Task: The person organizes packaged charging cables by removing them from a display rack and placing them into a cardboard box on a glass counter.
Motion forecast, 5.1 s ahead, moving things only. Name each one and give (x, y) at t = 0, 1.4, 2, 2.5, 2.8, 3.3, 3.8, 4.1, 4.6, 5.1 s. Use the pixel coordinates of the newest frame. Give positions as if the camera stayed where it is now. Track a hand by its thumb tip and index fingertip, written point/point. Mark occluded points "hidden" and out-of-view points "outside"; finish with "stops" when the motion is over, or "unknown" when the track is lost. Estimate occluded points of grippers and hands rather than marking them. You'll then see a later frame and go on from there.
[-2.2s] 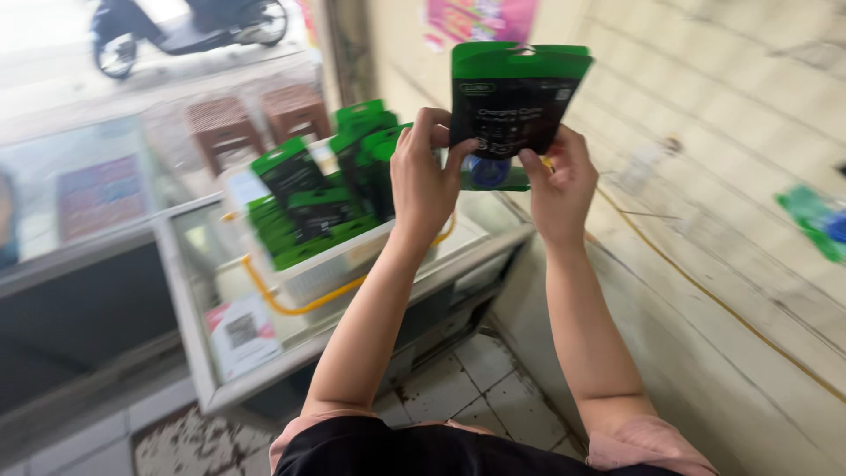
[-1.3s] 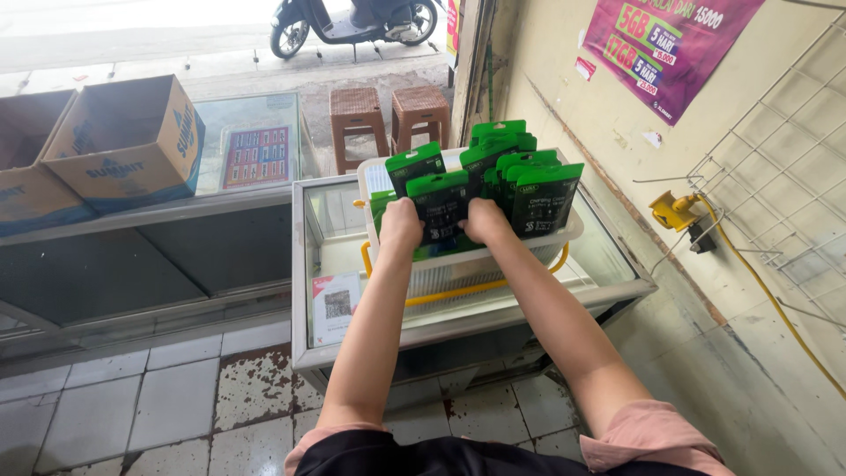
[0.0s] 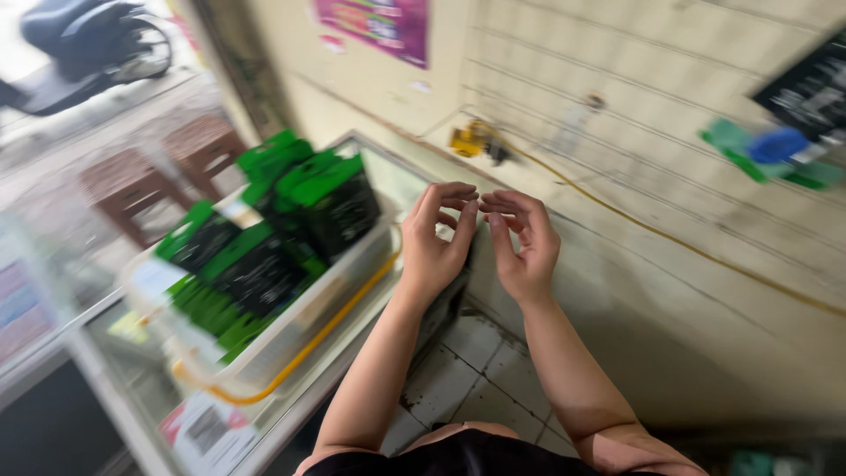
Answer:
bunch of green-black charging cable packs: (800, 106) outside outside outside outside outside (664, 144) (432, 165) (262, 245) (296, 262)
left hand: (472, 204)/(468, 187) (773, 117)/(759, 86) (745, 124)/(746, 98) (745, 119)/(749, 111) (761, 118)/(767, 95) (745, 122)/(756, 106) (575, 155)/(582, 128) (377, 188)/(369, 165) (251, 280)/(216, 257) (289, 284)/(236, 262)
right hand: (493, 214)/(500, 191) (812, 141)/outside (830, 152)/outside (841, 151)/outside outside (845, 172)/outside (641, 163)/(683, 118) (436, 176)/(451, 136) (281, 242)/(289, 203) (319, 266)/(321, 215)

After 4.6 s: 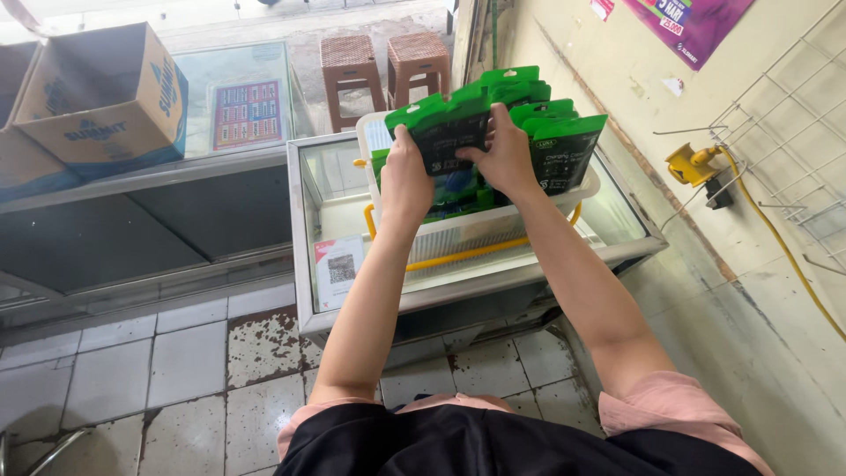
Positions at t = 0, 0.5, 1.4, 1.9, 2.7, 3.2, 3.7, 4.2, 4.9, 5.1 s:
bunch of green-black charging cable packs: (447, 145) (454, 178) (491, 174) hidden hidden hidden hidden hidden hidden hidden
left hand: (418, 172)/(404, 136) (437, 194)/(407, 151) (691, 240)/(702, 224) outside outside outside outside outside outside outside
right hand: (457, 152)/(484, 120) (466, 193)/(494, 148) (745, 281)/(782, 271) outside outside outside unknown

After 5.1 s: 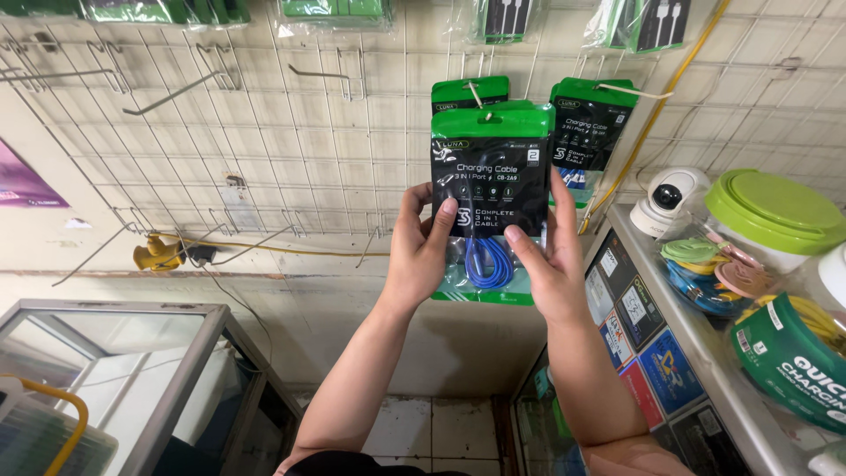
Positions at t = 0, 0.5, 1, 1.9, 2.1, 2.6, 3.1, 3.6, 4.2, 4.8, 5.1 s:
bunch of green-black charging cable packs: (489, 198) (482, 201) (482, 202) (478, 209) (481, 213) (476, 218) (468, 218) (441, 227) (104, 301) outside outside
left hand: (451, 203)/(448, 189) (447, 200)/(444, 191) (457, 200)/(454, 191) (458, 204)/(454, 193) (465, 212)/(452, 193) (470, 231)/(444, 199) (462, 228)/(439, 200) (436, 245)/(410, 212) (77, 339)/(8, 323) outside outside
right hand: (509, 232)/(546, 165) (503, 234)/(548, 167) (499, 221)/(526, 165) (493, 221)/(524, 165) (493, 225)/(532, 167) (548, 172)/(504, 156) (563, 139)/(487, 119) (528, 184)/(498, 147) (128, 330)/(137, 267) outside outside

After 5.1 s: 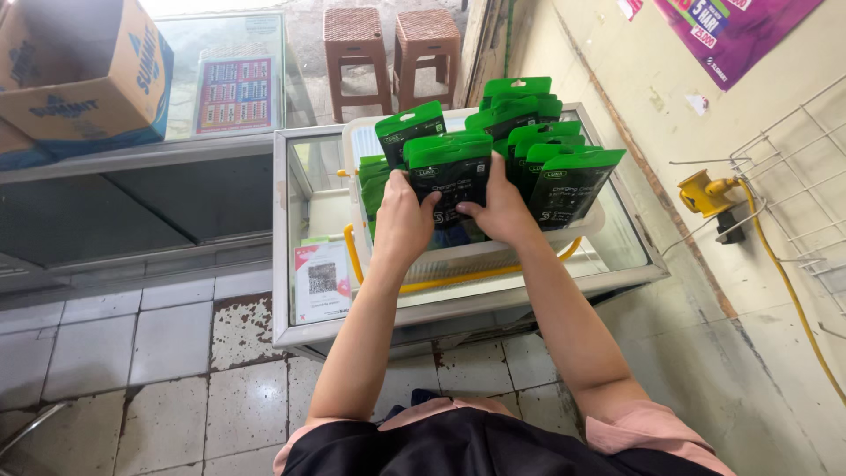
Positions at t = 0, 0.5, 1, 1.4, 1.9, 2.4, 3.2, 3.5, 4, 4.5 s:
bunch of green-black charging cable packs: (449, 189) (473, 170) stops
left hand: (434, 195)/(407, 180) (490, 175)/(463, 141) (770, 376)/(797, 352) outside outside outside outside outside outside outside
right hand: (460, 209)/(491, 149) (517, 186)/(534, 152) (815, 421)/outside outside outside outside unknown

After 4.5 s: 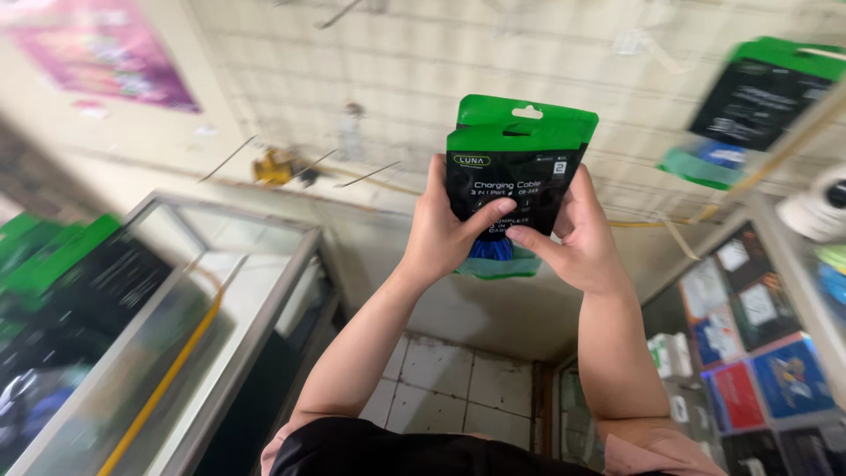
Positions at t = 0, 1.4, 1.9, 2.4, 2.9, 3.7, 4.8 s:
bunch of green-black charging cable packs: (513, 185) (43, 367) (51, 365) (27, 374) stops
bunch of green-black charging cable packs: (749, 112) (749, 112) (749, 112) (749, 112) (749, 112) (749, 112) (777, 111)
left hand: (510, 200)/(470, 167) (67, 405)/outside (92, 384)/(12, 394) (117, 338)/(86, 326) (388, 261)/(376, 239) (697, 224)/(701, 198) (761, 120)/(739, 102)
right hand: (513, 229)/(540, 158) (102, 356)/(106, 329) (106, 357)/(93, 313) (159, 330)/(154, 308) (425, 267)/(430, 250) (726, 235)/(753, 217) (826, 126)/(842, 114)

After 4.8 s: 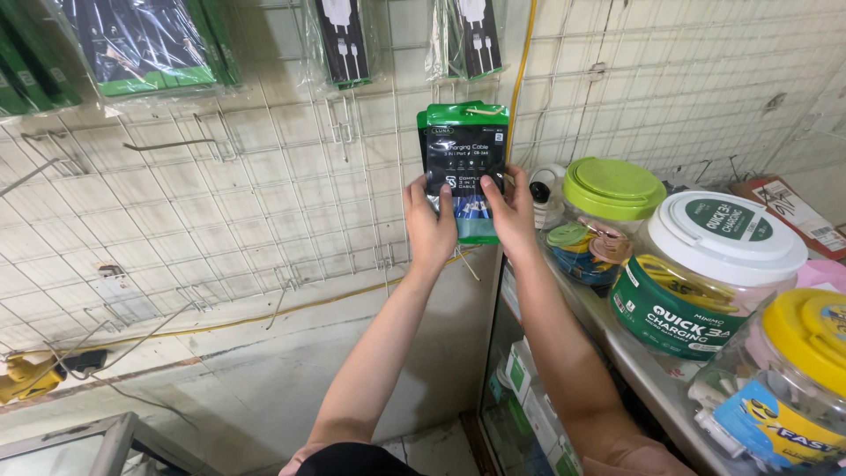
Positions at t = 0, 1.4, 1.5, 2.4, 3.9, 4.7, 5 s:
bunch of green-black charging cable packs: (465, 172) (497, 178) (495, 179) (76, 343) outside outside hidden
left hand: (446, 186)/(429, 176) (467, 202)/(440, 167) (469, 196)/(441, 157) (36, 428)/outside outside (123, 443)/(99, 418) (330, 348)/(323, 323)
right hand: (487, 179)/(496, 167) (512, 189)/(533, 150) (511, 189)/(528, 153) (119, 367)/(138, 299) outside (169, 433)/(150, 416) (347, 340)/(340, 320)

